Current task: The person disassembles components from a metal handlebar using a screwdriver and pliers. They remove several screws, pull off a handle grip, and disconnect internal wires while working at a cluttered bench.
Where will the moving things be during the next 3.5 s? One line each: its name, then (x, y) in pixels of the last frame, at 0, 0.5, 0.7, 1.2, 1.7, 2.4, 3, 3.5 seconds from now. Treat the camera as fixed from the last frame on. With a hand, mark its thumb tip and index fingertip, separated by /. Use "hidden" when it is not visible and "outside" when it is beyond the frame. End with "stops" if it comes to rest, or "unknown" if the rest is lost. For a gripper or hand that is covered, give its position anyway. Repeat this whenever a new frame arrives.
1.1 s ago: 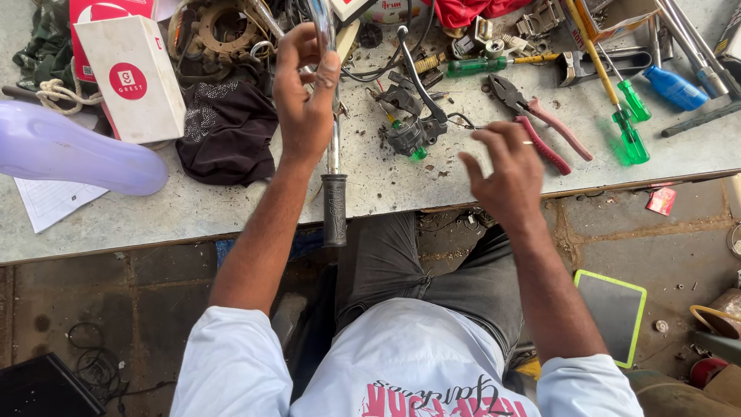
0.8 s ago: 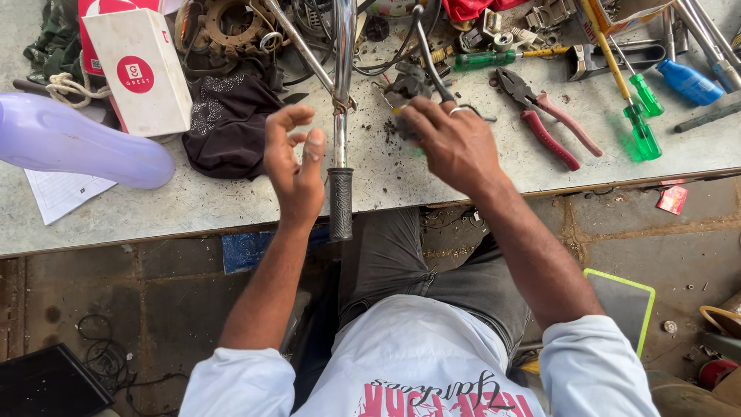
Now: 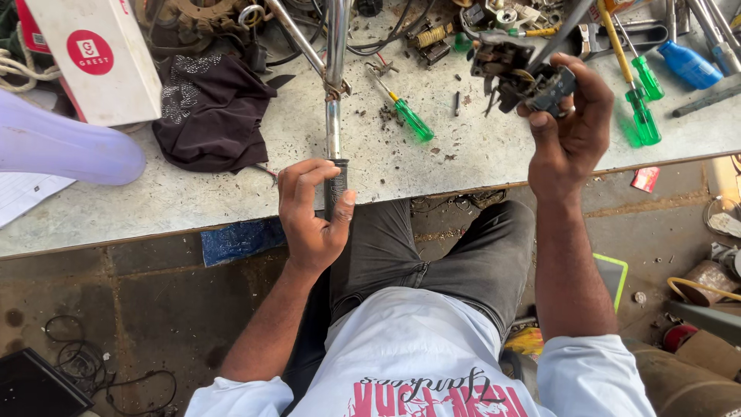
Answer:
chrome handlebar with black grip: (333, 93) (335, 86) (335, 86) (314, 92) (288, 117) (276, 126) (281, 125) (284, 126)
black switch and brake lever assembly: (527, 79) (522, 50) stops
small green-handled screwdriver: (408, 116) (408, 116) (408, 116) (495, 105) (574, 147) (536, 164) (516, 149) (400, 164)
left hand: (355, 191)/(335, 172) (378, 197)/(356, 156) (366, 212)/(344, 171) (326, 215)/(308, 194) (296, 253)/(290, 228) (269, 250)/(261, 232) (278, 248)/(269, 230) (295, 258)/(279, 246)
right hand: (533, 112)/(570, 75) (529, 71)/(561, 41) (442, 134)/(454, 121) (497, 131)/(510, 141) (583, 187)/(592, 202) (541, 193)/(544, 210) (515, 176)/(531, 182) (482, 144)/(507, 138)

